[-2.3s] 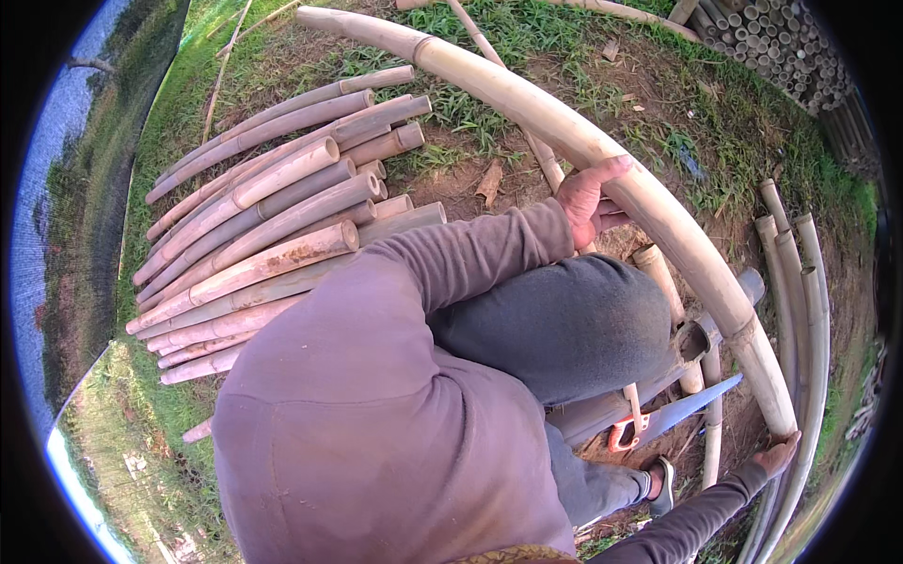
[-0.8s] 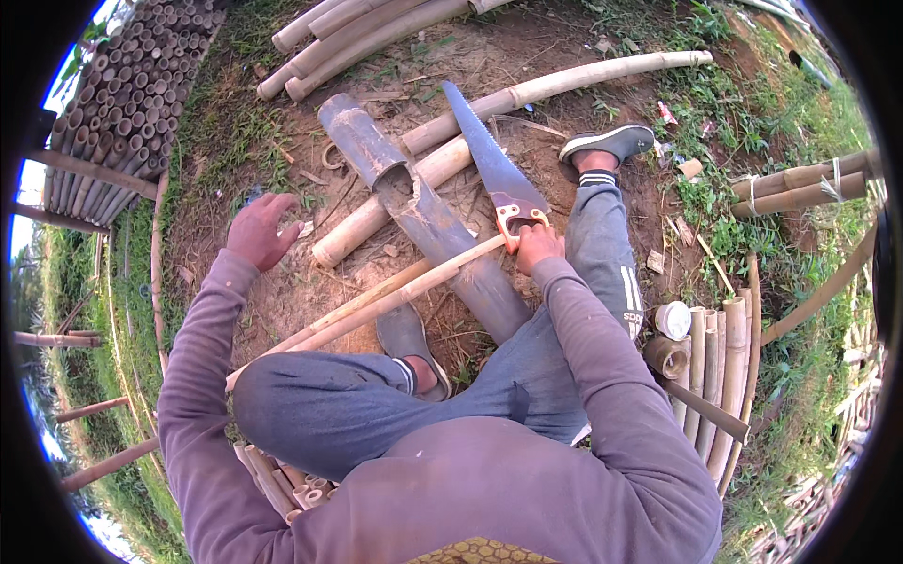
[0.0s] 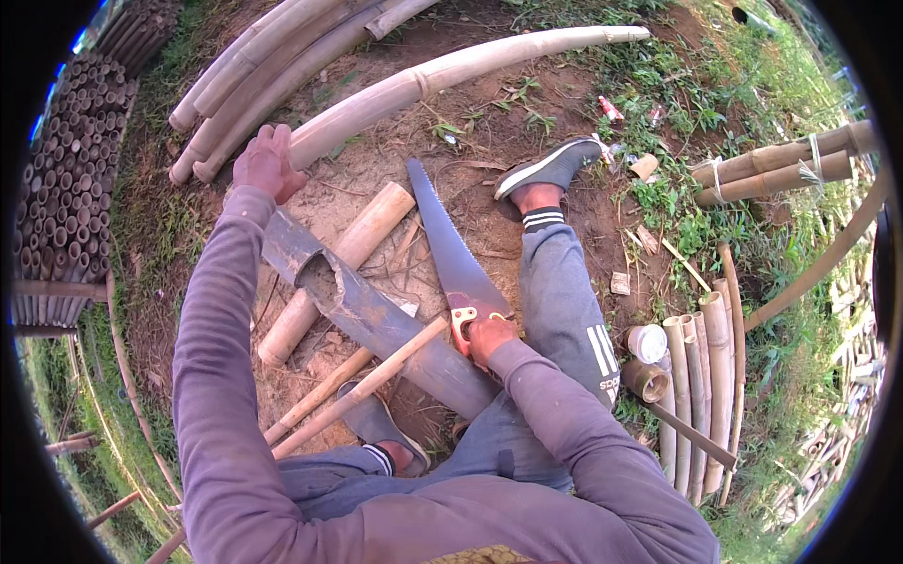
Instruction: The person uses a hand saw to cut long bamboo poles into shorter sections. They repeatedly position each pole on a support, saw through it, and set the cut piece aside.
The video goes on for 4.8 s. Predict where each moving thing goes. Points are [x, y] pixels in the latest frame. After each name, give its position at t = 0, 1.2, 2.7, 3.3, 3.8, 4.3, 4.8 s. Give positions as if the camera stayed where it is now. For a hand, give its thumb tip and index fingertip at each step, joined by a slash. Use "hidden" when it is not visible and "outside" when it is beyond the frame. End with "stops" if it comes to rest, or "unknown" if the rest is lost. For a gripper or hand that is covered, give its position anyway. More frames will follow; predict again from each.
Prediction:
hand saw with orange handle: [454, 261] [434, 302] [434, 302] [434, 302] [434, 302] [468, 268] [481, 296]
thick bamboo pole with rough node: [444, 70] [349, 266] [349, 266] [349, 266] [349, 266] [349, 266] [325, 275]
thin yellow bamboo measuring stick: [310, 402] [310, 402] [232, 441] [226, 436] [236, 378] [276, 420] [227, 486]
long flat bamboo strip: [332, 413] [294, 444] [315, 461] stops
left hand: [295, 182]/[282, 147] [294, 400]/[272, 380] [283, 401]/[260, 392] [290, 389]/[271, 375] [276, 376]/[261, 361] [300, 390]/[271, 369] [266, 395]/[246, 362]
right hand: [472, 344]/[478, 338] [371, 374]/[368, 353] [322, 343]/[297, 327] [353, 317]/[322, 297] [447, 303]/[452, 274] [491, 343]/[490, 323] [523, 347]/[534, 344]

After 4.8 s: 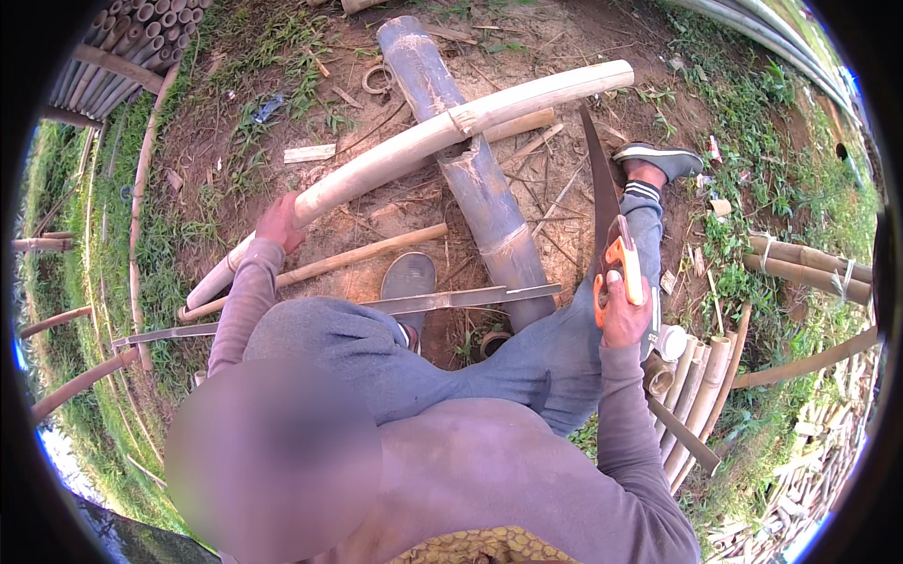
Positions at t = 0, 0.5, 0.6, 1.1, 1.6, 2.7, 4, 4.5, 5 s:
hand saw with orange handle: [607, 211] [606, 206] [594, 200] [565, 197] [561, 196] [557, 192] [534, 205] [532, 204] [496, 128]
thick bamboo pole with rough node: [395, 155] [375, 152] [374, 157] [378, 163] [370, 166] [370, 167] [394, 162] [395, 162] [394, 154]
left hand: [301, 232]/[298, 190] [459, 129]/[447, 102] [465, 122]/[456, 103] [455, 106]/[449, 102] [456, 111]/[450, 101] [455, 122]/[434, 114] [483, 113]/[439, 108] [483, 111]/[440, 108] [424, 159]/[403, 127]
right hand: [606, 276]/[613, 280] [581, 303]/[588, 298] [573, 302]/[582, 297] [557, 294]/[568, 290] [555, 295]/[566, 286] [555, 286]/[564, 280] [570, 299]/[585, 262] [571, 295]/[585, 260] [530, 193]/[547, 163]

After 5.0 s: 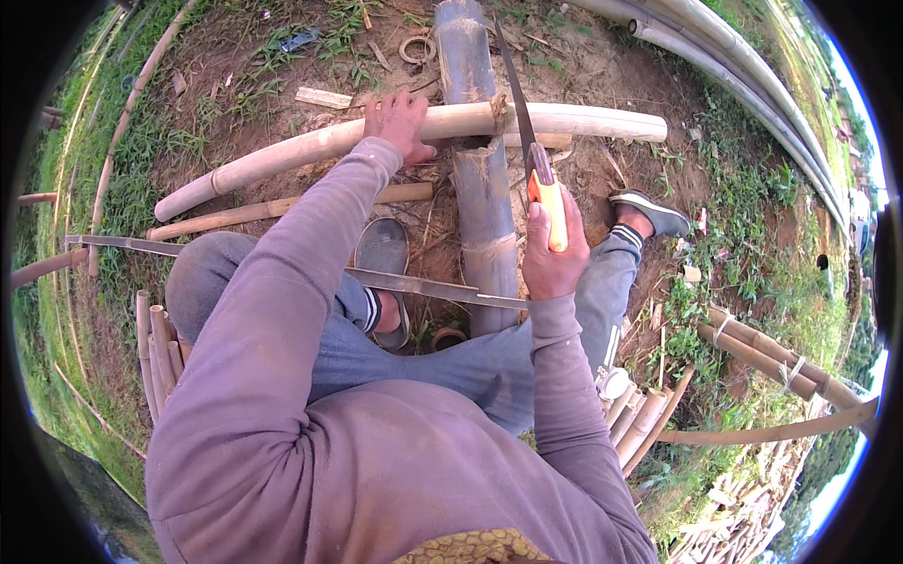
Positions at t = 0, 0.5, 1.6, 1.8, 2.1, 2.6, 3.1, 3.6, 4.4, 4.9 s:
hand saw with orange handle: [529, 138] [537, 233] [534, 219] [521, 96] [539, 242] [537, 248] [537, 236] [536, 229] [525, 119] [525, 131]
right hand: [535, 208]/[559, 185] [541, 317]/[563, 289] [541, 290]/[563, 265] [536, 170]/[554, 152] [548, 325]/[566, 298] [540, 335]/[565, 305] [544, 320]/[561, 294] [544, 312]/[566, 286] [542, 196]/[560, 180] [542, 204]/[562, 185]

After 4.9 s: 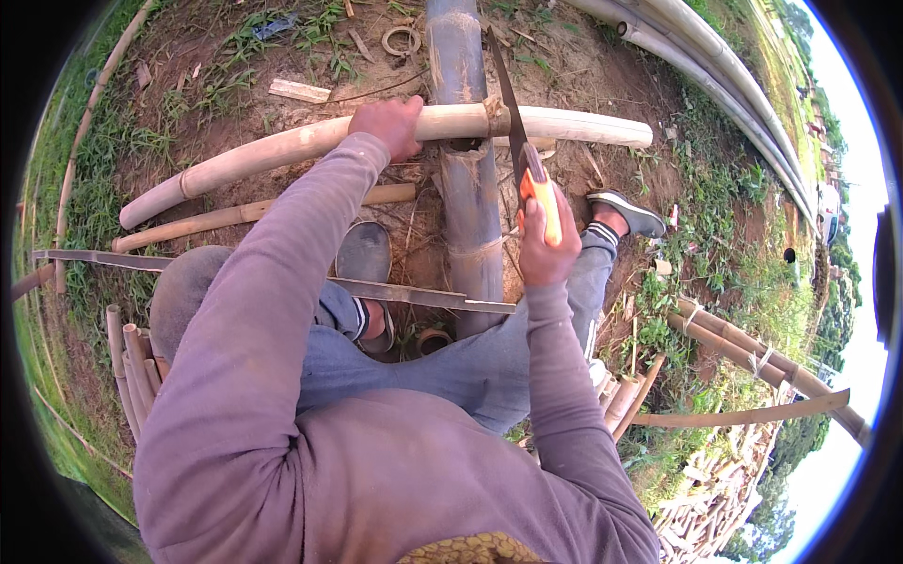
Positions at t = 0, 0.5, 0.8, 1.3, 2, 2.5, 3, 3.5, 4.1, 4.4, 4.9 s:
hand saw with orange handle: [518, 134] [519, 169] [520, 208] [513, 177] [520, 240] [518, 246] [517, 247] [513, 232] [505, 172] [519, 172] [586, 133]
thick bamboo pole with rough node: [378, 127] [376, 127] [369, 125] [370, 124] [373, 126] [372, 126] [374, 126] [373, 126] [323, 136] [309, 139] [327, 135]
left hand: [416, 141]/[410, 112] [415, 145]/[407, 113] [407, 143]/[398, 110] [408, 142]/[399, 112] [408, 143]/[400, 111] [405, 143]/[396, 114] [406, 143]/[397, 112] [405, 145]/[394, 115] [409, 144]/[398, 113] [405, 144]/[392, 112] [397, 144]/[385, 113]
right hand: [535, 210]/[553, 190] [536, 243]/[556, 220] [534, 293]/[555, 266] [528, 261]/[548, 237] [530, 307]/[550, 281] [527, 322]/[549, 295] [529, 321]/[549, 294] [523, 301]/[544, 275] [517, 232]/[528, 216] [526, 209]/[555, 193] [563, 168]/[574, 151]

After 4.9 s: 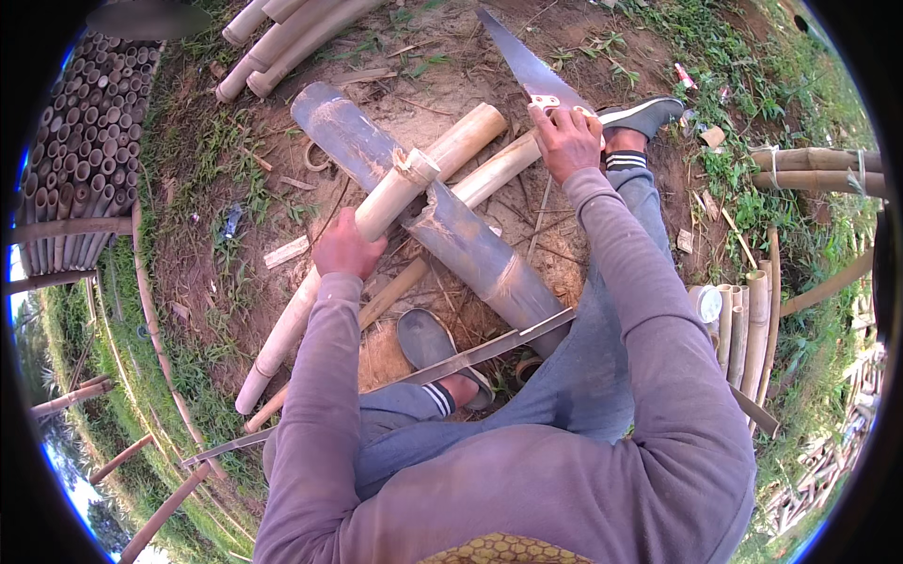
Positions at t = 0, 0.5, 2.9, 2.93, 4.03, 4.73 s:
thick bamboo pole with rough node: [325, 275] [335, 249] [351, 238] [349, 235] [358, 238] [358, 238]
thin yellow bamboo measuring stick: [370, 313] [370, 313] [370, 313] [370, 313] [368, 312] [358, 275]
short bamboo offcut: [497, 171] [530, 76] hidden hidden hidden hidden
left hand: [382, 237]/[353, 222] [380, 236]/[350, 221] [257, 347]/[254, 353] [263, 341]/[252, 353] [334, 360]/[322, 342] [324, 339]/[311, 320]
right hand: [533, 137]/[528, 113] [505, 112]/[532, 80] [468, 120]/[480, 104] [465, 122]/[482, 101] [439, 319]/[421, 290] [446, 264]/[417, 235]

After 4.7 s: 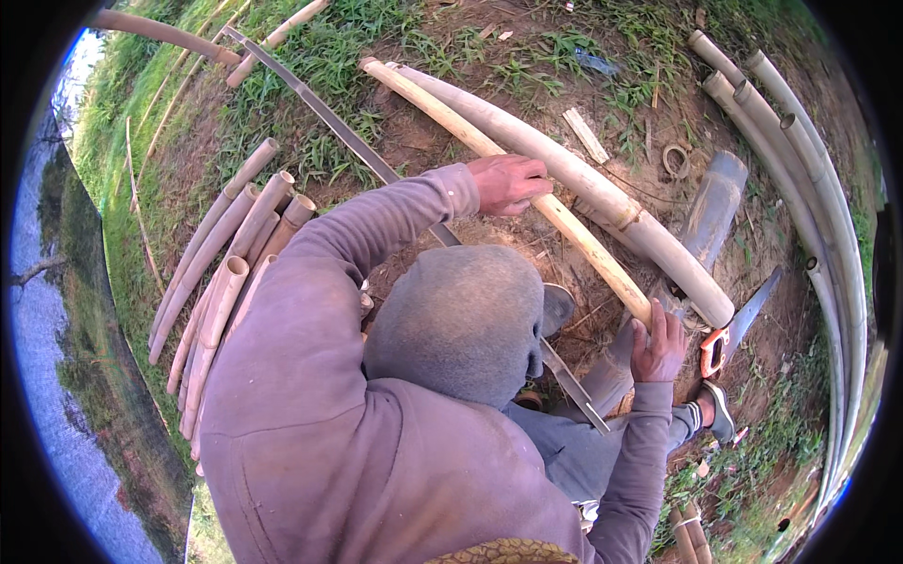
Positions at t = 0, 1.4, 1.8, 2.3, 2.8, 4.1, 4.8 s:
hand saw with orange handle: [741, 324] [741, 324] [736, 321] [729, 355] [701, 402] [691, 387] [683, 383]
thin yellow bamboo measuring stick: [519, 180] [576, 180] [590, 191] [597, 195] [596, 189] [601, 191] [604, 190]
left hand: [524, 203]/[548, 189] [567, 201]/[607, 179] [578, 214]/[616, 189] [615, 217]/[617, 187] [644, 234]/[665, 217] [661, 247]/[677, 242] [654, 245]/[676, 240]
right hand: [633, 324]/[657, 298] [712, 333]/[731, 336] [684, 361]/[703, 354] [698, 378]/[705, 383] [648, 459]/[656, 455] [640, 456]/[650, 450] [636, 446]/[647, 443]

